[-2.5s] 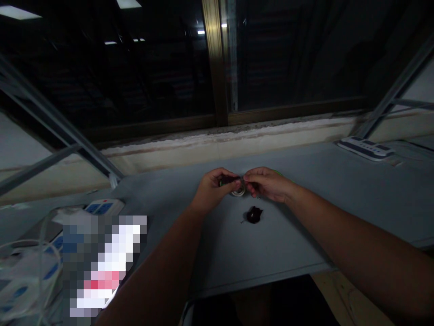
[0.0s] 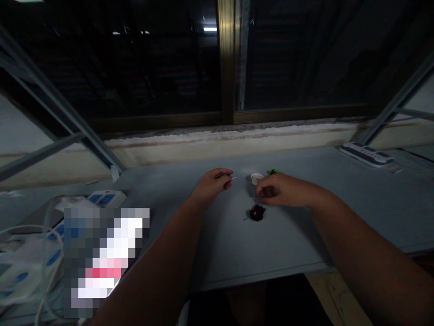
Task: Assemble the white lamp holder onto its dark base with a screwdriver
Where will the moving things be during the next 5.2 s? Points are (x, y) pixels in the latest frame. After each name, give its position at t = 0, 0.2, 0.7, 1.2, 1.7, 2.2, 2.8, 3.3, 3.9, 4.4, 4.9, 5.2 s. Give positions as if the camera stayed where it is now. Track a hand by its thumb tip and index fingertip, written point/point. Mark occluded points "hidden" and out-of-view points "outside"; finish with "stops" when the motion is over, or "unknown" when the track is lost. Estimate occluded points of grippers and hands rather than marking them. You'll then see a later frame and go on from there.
white lamp holder: (257, 177) (257, 177) (257, 177) (257, 177) (257, 177) (257, 177) (257, 177) (252, 174) (249, 171) (254, 170) (247, 175) (258, 183)
dark round base: (256, 213) (257, 213) (258, 174) (249, 175) (238, 184) (238, 186) (219, 169) (230, 182) (240, 181) (240, 180) (239, 181) (234, 179)
small black and green terminal insert: (224, 177) (227, 181) (227, 180) (235, 183) (233, 186) hidden hidden hidden hidden hidden hidden hidden
left hand: (232, 178)/(233, 173) (231, 173)/(233, 173) (229, 172)/(233, 171) (236, 173)/(240, 175) (243, 178)/(249, 177) (245, 183)/(246, 178) (226, 165)/(225, 164) (239, 189)/(235, 179) (246, 191)/(240, 173) (245, 190)/(238, 179) (248, 190)/(241, 177) (241, 186)/(233, 177)
right hand: (263, 202)/(258, 202) (265, 227)/(250, 212) (257, 176)/(256, 165) (256, 179)/(253, 169) (245, 188)/(242, 179) (245, 189)/(243, 180) (258, 184)/(254, 175) (253, 175)/(253, 178) (252, 175)/(251, 176) (254, 171)/(258, 172) (250, 176)/(253, 179) (262, 189)/(256, 183)

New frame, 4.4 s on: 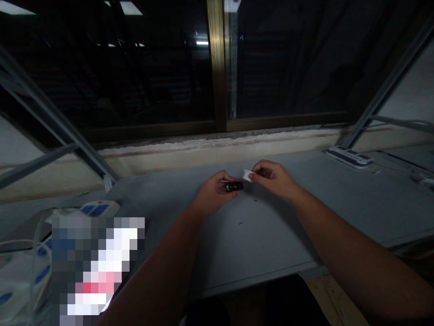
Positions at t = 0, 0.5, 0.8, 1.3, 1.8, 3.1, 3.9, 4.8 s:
white lamp holder: (248, 176) (242, 181) (252, 188) (253, 183) (253, 183) hidden (255, 184) (240, 181)
left hand: (240, 195)/(233, 184) (243, 195)/(236, 183) (236, 191)/(228, 183) (233, 192)/(231, 184) (236, 198)/(238, 188) (248, 203)/(244, 188) (244, 195)/(238, 183) (246, 195)/(236, 184)
right hand: (248, 176)/(252, 178) (244, 182)/(247, 184) (256, 193)/(251, 188) (260, 203)/(255, 203) (254, 198)/(252, 202) (243, 195)/(243, 196) (258, 186)/(256, 185) (243, 184)/(242, 179)

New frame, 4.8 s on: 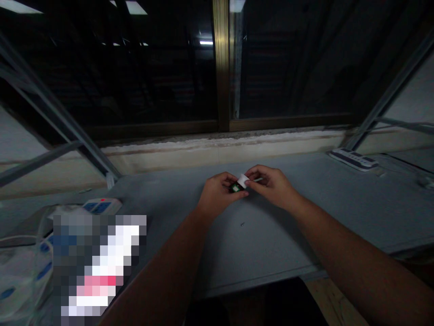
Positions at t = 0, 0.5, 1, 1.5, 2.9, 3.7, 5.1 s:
white lamp holder: (243, 181) (240, 183) (228, 173) (228, 177) (221, 171) (231, 177) (238, 193)
dark round base: (237, 187) (234, 188) (224, 179) (221, 182) (229, 178) (237, 186) (230, 194)
green and black screwdriver: (271, 178) (271, 178) (271, 178) (271, 178) hidden hidden (259, 166)
left hand: (248, 195)/(238, 184) (245, 193)/(240, 174) (233, 182)/(229, 177) (234, 183)/(234, 173) (231, 174)/(228, 164) (239, 182)/(237, 172) (243, 204)/(243, 190)
right hand: (245, 184)/(245, 179) (246, 187)/(242, 186) (245, 202)/(238, 196) (246, 222)/(243, 228) (261, 175)/(258, 165) (255, 180)/(252, 174) (256, 178)/(270, 150)

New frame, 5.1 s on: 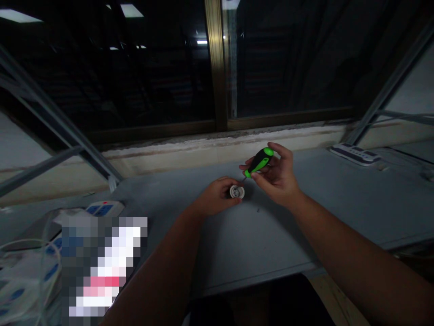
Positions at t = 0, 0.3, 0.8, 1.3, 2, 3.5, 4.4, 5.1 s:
green and black screwdriver: (256, 165) (255, 165) (250, 168) (250, 170) (249, 171) (244, 169) stops
right hand: (254, 177)/(266, 148) (252, 178)/(264, 150) (251, 174)/(259, 162) (245, 172)/(255, 163) (244, 176)/(253, 161) (240, 175)/(245, 165) (245, 174)/(245, 163) (247, 173)/(248, 164)

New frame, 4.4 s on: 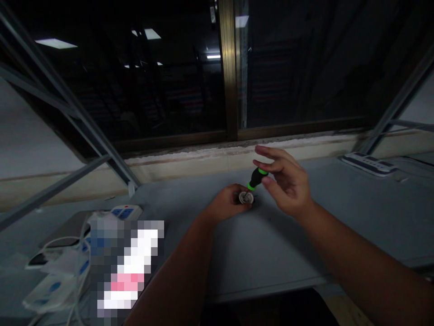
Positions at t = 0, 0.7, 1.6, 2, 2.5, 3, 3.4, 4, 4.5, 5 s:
green and black screwdriver: (256, 178) (256, 180) (261, 177) (266, 179) (265, 180) (266, 180) (263, 187) (260, 191) (261, 188) (260, 188)
right hand: (258, 183)/(259, 172) (261, 182)/(262, 174) (259, 187)/(267, 167) (267, 191)/(275, 170) (266, 191)/(273, 170) (267, 191)/(275, 170) (269, 195)/(269, 179) (260, 198)/(264, 188) (265, 192)/(266, 180) (264, 193)/(265, 184)

